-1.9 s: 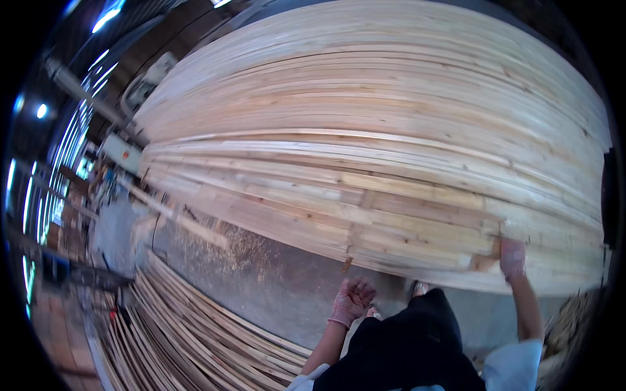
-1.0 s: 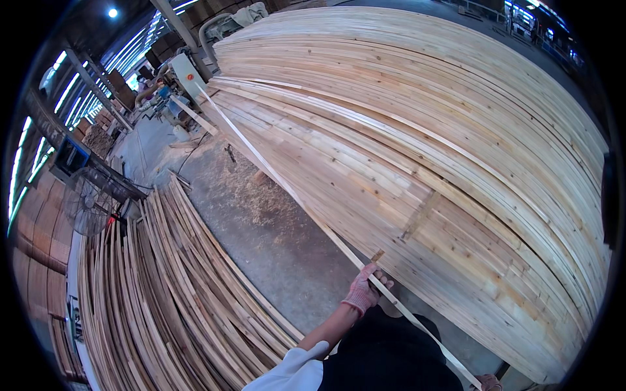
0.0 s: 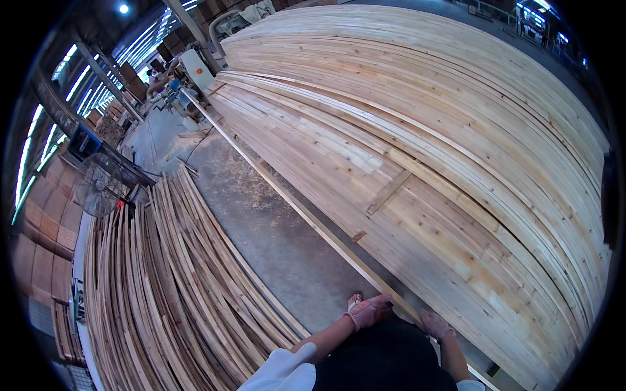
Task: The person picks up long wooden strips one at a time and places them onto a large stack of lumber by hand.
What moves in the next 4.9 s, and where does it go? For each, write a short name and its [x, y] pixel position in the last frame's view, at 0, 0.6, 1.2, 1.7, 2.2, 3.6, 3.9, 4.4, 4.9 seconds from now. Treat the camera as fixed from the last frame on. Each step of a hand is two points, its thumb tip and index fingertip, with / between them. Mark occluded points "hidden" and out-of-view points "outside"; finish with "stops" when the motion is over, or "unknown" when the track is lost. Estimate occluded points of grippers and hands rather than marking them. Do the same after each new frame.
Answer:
long wooden strip: [318, 227] [304, 246] [326, 240] [284, 192] [241, 147] [268, 146] [191, 102] stops
long wooden strip: [399, 159] [399, 159] [399, 159] [399, 159] [399, 159] [408, 179] [400, 175] [359, 177] [314, 205]
left hand: [384, 297]/[387, 298] [336, 260]/[345, 260] [394, 302]/[401, 305] [375, 276]/[383, 280] [297, 190]/[307, 191] [300, 221]/[299, 225] [321, 253]/[320, 258] [367, 245]/[377, 248] [357, 252]/[357, 254]
right hand: [419, 320]/[420, 318] [468, 357]/[470, 364] [504, 377]/[509, 376] [510, 375]/[520, 369] [438, 285]/[440, 298] [507, 254]/[518, 245] [516, 258]/[518, 254] [492, 295]/[494, 294] [444, 353]/[442, 355]

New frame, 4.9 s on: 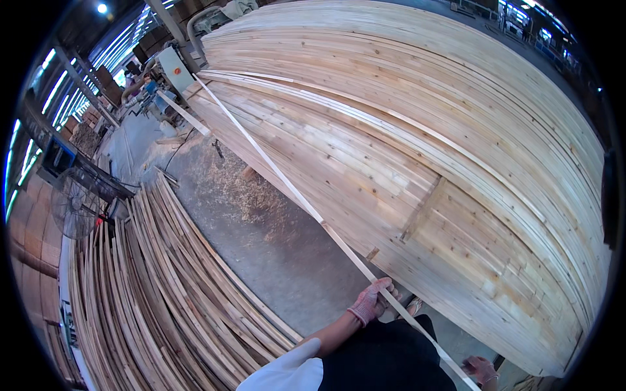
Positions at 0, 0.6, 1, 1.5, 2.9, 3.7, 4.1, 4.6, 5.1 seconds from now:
long wooden strip: [325, 226] [328, 243] [346, 261] [342, 265] [328, 227] [360, 260] [323, 227] [276, 183] [199, 114]
left hand: [387, 282]/[387, 283] [395, 290]/[395, 292] [412, 303]/[411, 307] [410, 321]/[411, 321] [356, 246]/[360, 246] [391, 307]/[400, 302] [337, 242]/[342, 244] [363, 256]/[369, 259] [341, 253]/[343, 264]
right hand: [469, 360]/[466, 362] [482, 373]/[482, 376] [491, 371]/[491, 374] [469, 365]/[469, 363] [512, 339]/[508, 347] [381, 272]/[386, 264] [436, 307]/[440, 311] [452, 258]/[446, 251] [540, 251]/[534, 256]

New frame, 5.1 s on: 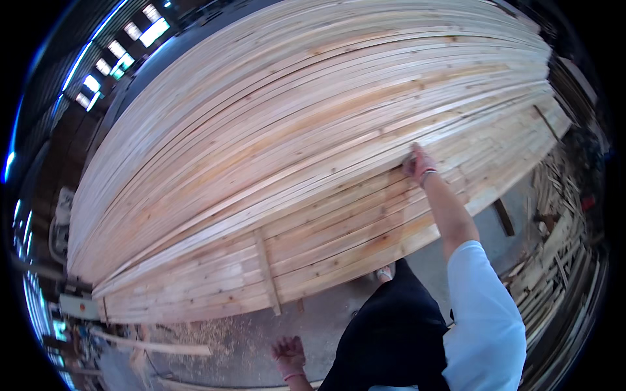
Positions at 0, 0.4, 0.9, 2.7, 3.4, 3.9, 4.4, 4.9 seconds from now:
long wooden strip: [269, 215] [247, 280] [209, 382] outside outside [191, 386] [247, 371] [237, 361]
left hand: [270, 345]/[278, 349] [302, 324]/[311, 317] [315, 315]/[323, 310] [367, 325]/[370, 319] [340, 336]/[350, 330] [222, 341]/[227, 333] [344, 341]/[346, 328] [279, 345]/[290, 336]
right hand: [413, 142]/[412, 151] [427, 192]/[427, 201] [467, 289]/[470, 288] [502, 253]/[495, 236] [516, 231]/[513, 220] [434, 295]/[433, 273] [317, 348]/[307, 328] [370, 321]/[375, 310]

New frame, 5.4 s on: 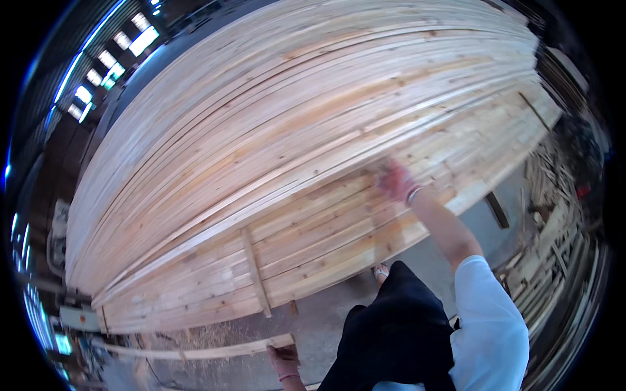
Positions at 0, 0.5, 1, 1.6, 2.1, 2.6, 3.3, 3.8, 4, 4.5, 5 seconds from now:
long wooden strip: [196, 354] [145, 358] [145, 358] [145, 358] hidden hidden hidden hidden hidden hidden hidden
long wooden strip: [259, 209] [242, 241] [244, 320] [232, 355] [254, 369] [276, 364] [281, 381] outside outside outside [224, 381]
left hand: [268, 346]/[276, 340] [298, 335]/[308, 330] [313, 304]/[319, 297] [317, 331]/[321, 326] [325, 332]/[328, 328] [373, 314]/[378, 307] [321, 336]/[327, 328] [367, 327]/[374, 322] [366, 327]/[375, 318] [242, 342]/[249, 332] [323, 343]/[332, 332]
right hand: [388, 157]/[382, 168] [401, 157]/[403, 166] [436, 289]/[433, 291] [486, 266]/[485, 254] [485, 251]/[483, 238] [405, 311]/[391, 295] [497, 237]/[495, 226] [502, 236]/[500, 226] [504, 235]/[503, 226] [435, 280]/[436, 263] [310, 350]/[304, 329]

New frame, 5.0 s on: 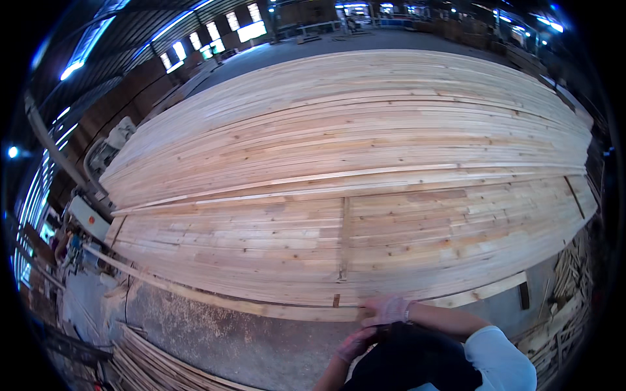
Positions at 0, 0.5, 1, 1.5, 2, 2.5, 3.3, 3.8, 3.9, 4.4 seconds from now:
long wooden strip: [289, 313] [272, 303] [238, 283] [128, 255] [128, 255] [128, 255] [128, 255] hidden hidden hidden
long wooden strip: hidden hidden hidden [385, 153] [346, 190] [299, 254] [258, 303] [354, 344] [386, 347] [458, 346]
left hand: [371, 329]/[378, 324] [287, 319]/[299, 316] [325, 312]/[329, 318] [320, 315]/[322, 325] [355, 305]/[362, 301] [370, 252]/[380, 248] [327, 284]/[333, 283] [357, 311]/[362, 308] [390, 312]/[398, 309] [354, 320]/[360, 315]
right hand: [364, 326]/[362, 308] [422, 312]/[426, 306] [403, 253]/[395, 252] [454, 172]/[452, 169] [467, 201]/[468, 202] [505, 274]/[504, 261] [503, 285]/[499, 279] [470, 308]/[466, 291] [453, 314]/[447, 296] [517, 289]/[511, 281]

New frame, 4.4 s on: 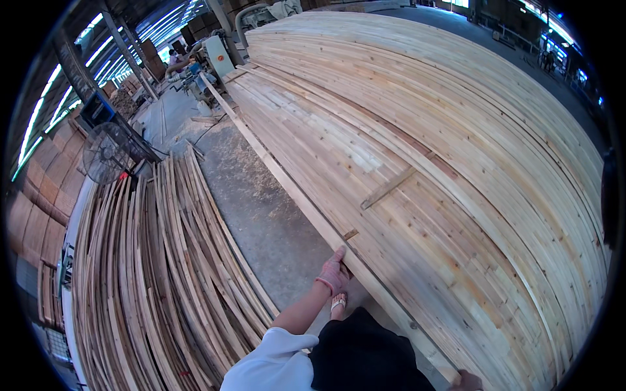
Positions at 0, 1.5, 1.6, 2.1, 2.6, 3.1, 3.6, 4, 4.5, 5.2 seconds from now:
long wooden strip: [321, 225] [270, 126] [280, 127] [328, 178] [334, 209] [245, 74] [245, 74] [245, 74] [245, 74] hidden
long wooden strip: hidden hidden hidden hidden [460, 193] [411, 166] [404, 174] [365, 170] [317, 195] [317, 220]
left hand: [341, 248]/[350, 250] [352, 245]/[359, 252] [354, 250]/[361, 255] [325, 220]/[333, 227] [326, 220]/[333, 229] [330, 229]/[327, 236] [359, 219]/[373, 225] [380, 176]/[396, 183] [355, 232]/[361, 237] [364, 271]/[372, 276]
right hand: [451, 382]/[457, 370] [357, 269]/[373, 257] [351, 265]/[366, 252] [368, 275]/[374, 277] [446, 264]/[456, 259] [513, 278]/[520, 266] [511, 303]/[517, 295] [486, 359]/[502, 345] outside/[459, 387] [426, 360]/[437, 352]

